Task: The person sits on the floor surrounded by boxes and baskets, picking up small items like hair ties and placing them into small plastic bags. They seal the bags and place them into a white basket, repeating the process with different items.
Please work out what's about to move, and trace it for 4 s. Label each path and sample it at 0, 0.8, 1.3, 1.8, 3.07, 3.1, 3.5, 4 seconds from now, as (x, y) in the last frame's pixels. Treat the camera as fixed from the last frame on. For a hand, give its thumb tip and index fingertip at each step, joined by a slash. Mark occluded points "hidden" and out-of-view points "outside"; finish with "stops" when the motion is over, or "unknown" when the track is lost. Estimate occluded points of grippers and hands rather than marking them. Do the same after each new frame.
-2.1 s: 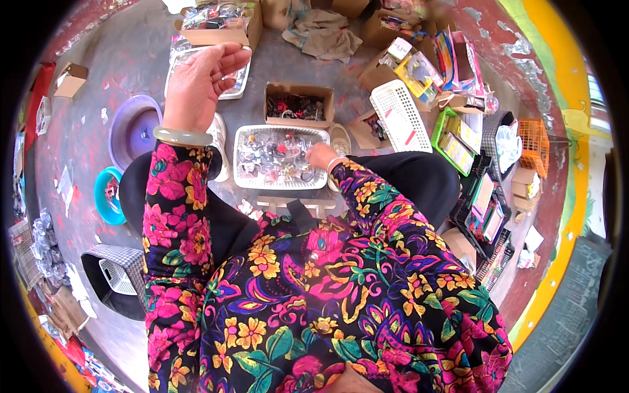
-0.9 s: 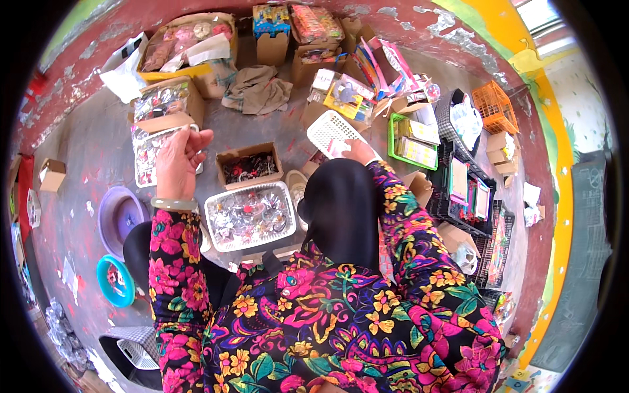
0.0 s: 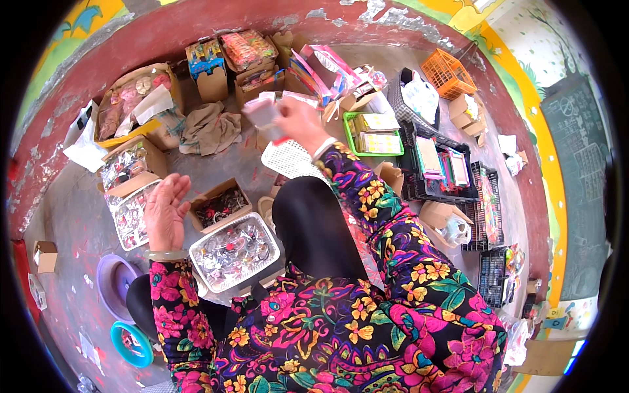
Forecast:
stack of clear plastic bags with red strips: (263, 115) (179, 187) (182, 194) (195, 210) (178, 205) (177, 205) (182, 205) (184, 209)
left hand: (167, 180)/(176, 175) (180, 185)/(184, 176) (167, 186)/(177, 177) (177, 193)/(185, 181) (179, 190)/(186, 180) (179, 190)/(186, 180) (182, 193)/(190, 181) (186, 196)/(192, 188)
right hand: (280, 118)/(282, 116) (178, 174)/(191, 168) (177, 193)/(177, 183) (182, 194)/(175, 186) (190, 183)/(194, 177) (190, 184)/(193, 177) (195, 187)/(198, 182) (194, 192)/(190, 186)

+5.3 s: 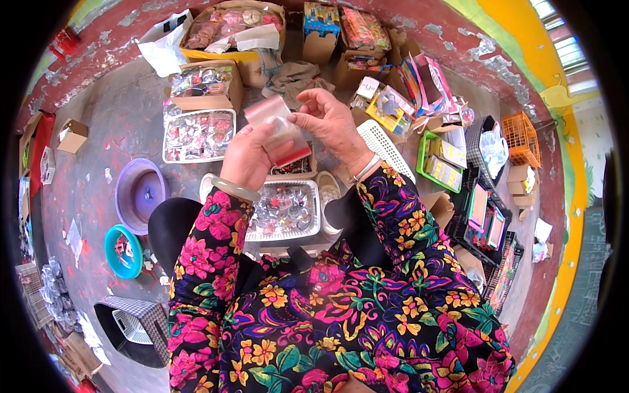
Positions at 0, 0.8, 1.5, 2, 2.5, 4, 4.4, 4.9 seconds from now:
stack of clear plastic bags with red strips: (278, 132) (304, 141) (292, 128) (287, 125) (282, 124) (279, 120) (279, 121) (286, 123)
left hand: (270, 120)/(278, 113) (296, 136)/(301, 132) (284, 124)/(294, 118) (282, 122)/(291, 117) (277, 123)/(284, 117) (276, 120)/(285, 112) (275, 121)/(285, 113) (280, 125)/(288, 115)
right hand: (292, 118)/(296, 110) (302, 128)/(304, 121) (302, 113)/(301, 114) (304, 116)/(307, 114) (298, 117)/(301, 115) (300, 125)/(289, 114) (297, 122)/(293, 113) (302, 118)/(301, 108)

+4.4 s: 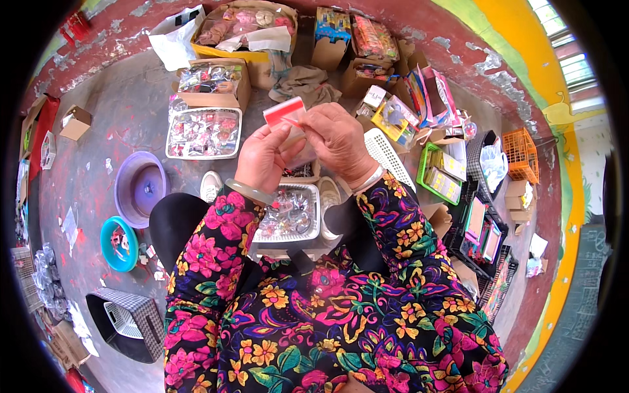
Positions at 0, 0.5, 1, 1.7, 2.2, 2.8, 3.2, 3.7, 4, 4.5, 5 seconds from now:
stack of clear plastic bags with red strips: (288, 126) (294, 128) (289, 123) (301, 145) (306, 148) (300, 139) (303, 131) (380, 109) (387, 164) (373, 172) hidden
single clear plastic bag with red strip: hidden hidden hidden hidden (313, 123) (355, 145) hidden hidden hidden hidden (292, 120)
left hand: (283, 125)/(293, 118) (289, 129)/(297, 120) (276, 128)/(288, 114) (302, 141)/(307, 132) (307, 156)/(311, 141) (297, 151)/(300, 134) (291, 139)/(293, 114) (287, 136)/(289, 109) (289, 141)/(295, 130) (289, 150)/(295, 143) (286, 123)/(288, 115)
right hand: (306, 128)/(303, 118) (310, 124)/(310, 114) (306, 131)/(305, 119) (312, 122)/(311, 121) (322, 108)/(320, 110) (367, 92)/(356, 96) (316, 138)/(308, 128) (388, 121)/(385, 116) (396, 161)/(399, 163) (387, 160)/(392, 160) (311, 113)/(305, 115)

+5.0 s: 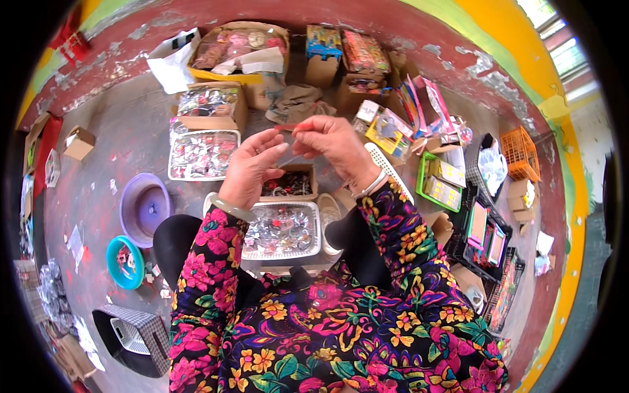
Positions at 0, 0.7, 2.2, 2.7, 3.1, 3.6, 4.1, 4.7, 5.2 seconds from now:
single clear plastic bag with red strip: (286, 140) (282, 154) (291, 163) (293, 166) (293, 164) (292, 161) (295, 165) (303, 174) (301, 167)
left hand: (280, 143)/(282, 135) (277, 147)/(284, 143) (283, 156)/(289, 153) (286, 163)/(292, 159) (290, 165)/(295, 161) (284, 156)/(288, 150) (288, 167)/(293, 166) (285, 175)/(293, 172) (284, 172)/(294, 165)
right hand: (303, 133)/(299, 135) (295, 144)/(294, 147) (295, 148)/(296, 153) (297, 154)/(297, 156) (296, 155)/(298, 156) (300, 156)/(299, 154) (301, 157)/(299, 155) (313, 165)/(307, 164) (299, 163)/(307, 163)

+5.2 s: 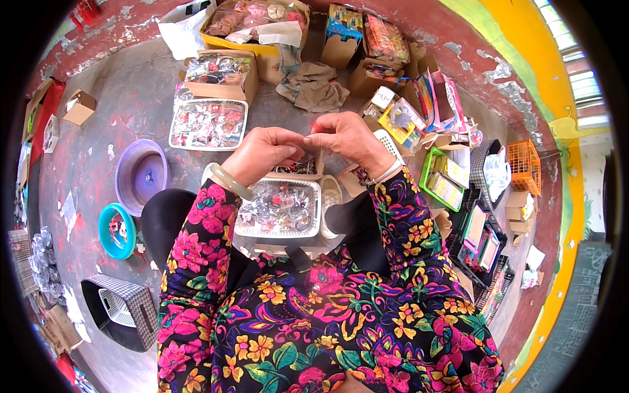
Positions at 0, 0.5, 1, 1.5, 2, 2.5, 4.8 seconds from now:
left hand: (294, 149)/(304, 142) (296, 147)/(304, 142) (296, 149)/(304, 145) (296, 145)/(303, 143) (301, 146)/(306, 143) (302, 139)/(307, 142) (302, 136)/(308, 133)
right hand: (311, 141)/(318, 142) (322, 133)/(318, 134) (320, 144)/(317, 144) (316, 140)/(312, 138) (307, 139)/(311, 139) (309, 132)/(309, 133) (305, 135)/(304, 130)

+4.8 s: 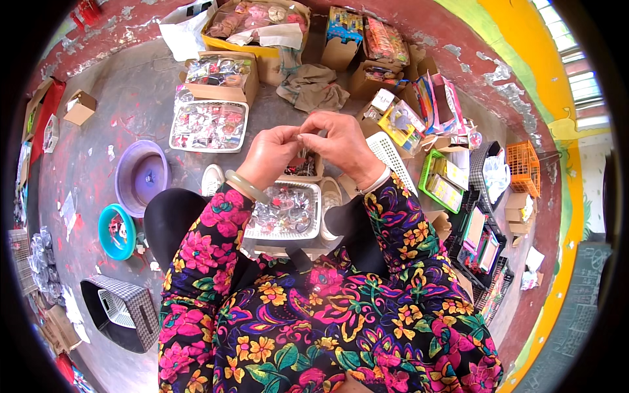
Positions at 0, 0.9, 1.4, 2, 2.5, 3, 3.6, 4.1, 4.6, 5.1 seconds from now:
single clear plastic bag with red strip: (304, 145) (307, 133) (302, 134) (295, 126) (291, 126) (275, 121) (251, 123) (240, 127) (244, 131) (248, 122)
hair tie with red ornament: hidden hidden hidden hidden hidden hidden hidden hidden (277, 166) (298, 143)
left hand: (303, 139)/(309, 136) (309, 148)/(309, 132) (302, 136)/(304, 124) (294, 131)/(298, 127) (289, 126)/(293, 120) (265, 113)/(276, 110) (221, 119)/(238, 112) (216, 129)/(232, 120) (219, 126)/(235, 120) (227, 114)/(241, 110)
right hand: (306, 139)/(305, 133) (306, 145)/(305, 140) (304, 138)/(305, 138) (294, 134)/(292, 129) (292, 128)/(292, 113) (283, 126)/(278, 104) (301, 163)/(300, 163) (279, 166)/(279, 163) (281, 168)/(281, 163) (304, 137)/(303, 138)

